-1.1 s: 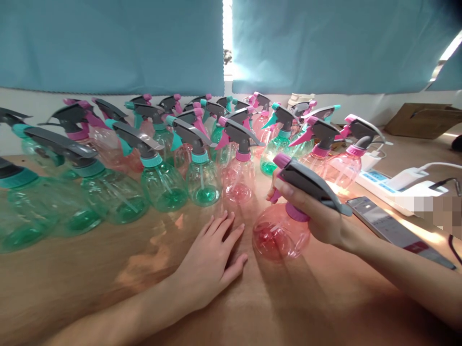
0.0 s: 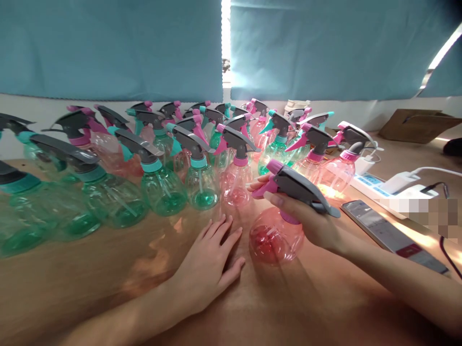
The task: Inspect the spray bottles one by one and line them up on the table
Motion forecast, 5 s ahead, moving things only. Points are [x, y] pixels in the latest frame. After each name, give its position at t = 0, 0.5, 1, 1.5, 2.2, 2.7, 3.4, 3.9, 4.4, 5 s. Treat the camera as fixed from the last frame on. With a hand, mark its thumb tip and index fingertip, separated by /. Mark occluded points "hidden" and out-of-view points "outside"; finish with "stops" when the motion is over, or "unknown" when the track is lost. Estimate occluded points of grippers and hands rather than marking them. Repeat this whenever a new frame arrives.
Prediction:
right hand: [266, 195]/[263, 195] [265, 197]/[256, 200] [267, 196]/[259, 200] [275, 208]/[254, 199] [281, 211]/[292, 206] [273, 206]/[262, 186] [273, 207]/[266, 193] [273, 209]/[278, 203] [278, 207]/[296, 206] [278, 209]/[275, 204]

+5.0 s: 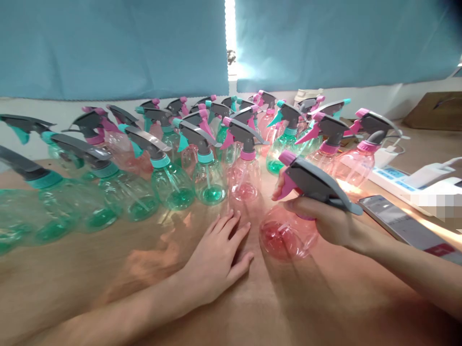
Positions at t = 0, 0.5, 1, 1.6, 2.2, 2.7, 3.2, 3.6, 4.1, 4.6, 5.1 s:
pink spray bottle with grey trigger head: [297, 211] [295, 209] [295, 210] [295, 211] [303, 216] [301, 216] [296, 212] [302, 206] [290, 175] [282, 160] [284, 159]
left hand: [251, 255]/[249, 226] [251, 256]/[249, 227] [251, 255]/[249, 226] [249, 253]/[250, 226] [250, 246]/[249, 222] [250, 245]/[251, 226] [250, 244]/[250, 224] [254, 245]/[254, 225] [267, 238]/[270, 221] [275, 233]/[280, 216] [291, 225]/[296, 210]

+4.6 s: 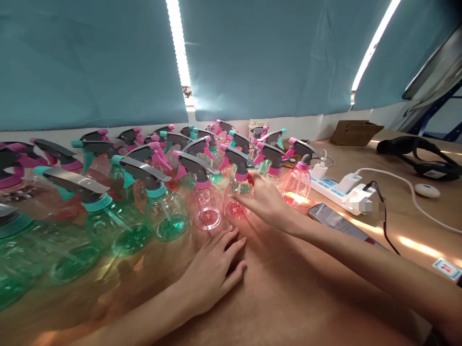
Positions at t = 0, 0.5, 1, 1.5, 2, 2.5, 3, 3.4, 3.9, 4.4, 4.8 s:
pink spray bottle with grey trigger head: [272, 174] [272, 174] [272, 180] [300, 203] [239, 263] [140, 336] [144, 324] [172, 293] [181, 282] [168, 288] [182, 282]
left hand: [242, 264]/[246, 243] [257, 252]/[260, 234] [270, 250]/[272, 233] [273, 249]/[272, 234] [246, 297]/[229, 233] outside/[163, 280] outside/[176, 290] [173, 332]/[178, 284] [182, 327]/[186, 280] stops
right hand: [233, 194]/[241, 177] [277, 189]/[278, 187] [265, 183]/[274, 165] [288, 212]/[298, 193] [226, 291]/[240, 244] outside/[109, 338] [135, 299]/[122, 292] [178, 272]/[182, 272] [181, 265]/[161, 269] [150, 273]/[151, 276] [169, 264]/[187, 266]

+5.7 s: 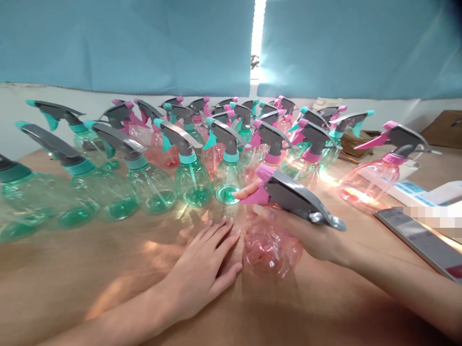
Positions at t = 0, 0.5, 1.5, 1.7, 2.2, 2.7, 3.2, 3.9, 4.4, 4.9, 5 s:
right hand: [253, 210]/[237, 201] [254, 209]/[238, 197] [259, 217]/[280, 220] [257, 215]/[286, 222] [258, 206]/[243, 204] [256, 208]/[241, 201] [257, 209]/[241, 197] [253, 210]/[240, 194] [251, 220]/[259, 224] [258, 214]/[270, 220] [259, 214]/[265, 219]

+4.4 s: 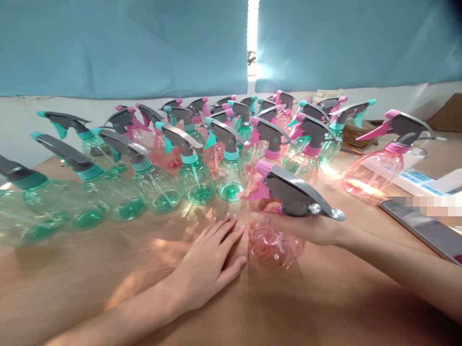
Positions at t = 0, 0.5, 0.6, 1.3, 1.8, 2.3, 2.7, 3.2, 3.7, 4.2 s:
right hand: [251, 214]/[259, 218] [258, 208]/[270, 214] [259, 208]/[265, 213] [260, 208]/[236, 188] [261, 208]/[256, 213] [269, 213]/[275, 216] [274, 212]/[281, 217] [273, 212]/[274, 217] [253, 211]/[232, 194] [255, 237]/[253, 228]

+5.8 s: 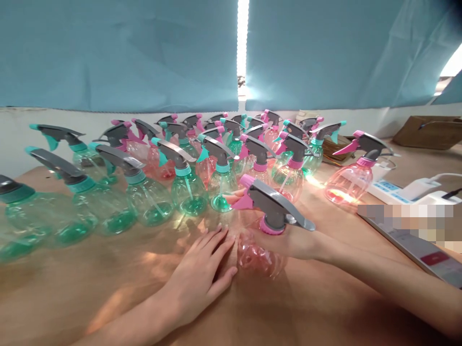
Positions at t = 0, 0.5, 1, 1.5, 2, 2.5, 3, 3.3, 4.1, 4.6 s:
pink spray bottle with grey trigger head: [268, 234] [268, 235] [307, 204] [332, 184] [321, 167] stops
pink spray bottle with grey trigger head: [357, 173] [357, 173] [357, 173] [357, 173] [357, 173] [357, 173] [356, 165] [363, 162] [282, 249] [208, 265]
left hand: [232, 269]/[234, 243] [233, 267]/[235, 241] [247, 265]/[249, 242] [311, 253]/[312, 233] [320, 240]/[320, 221] [323, 233]/[324, 216] [336, 223]/[344, 212] [338, 218]/[348, 211] [292, 303]/[270, 234] [215, 320]/[197, 254]
right hand: [242, 230]/[233, 212] [252, 249]/[248, 206] unknown

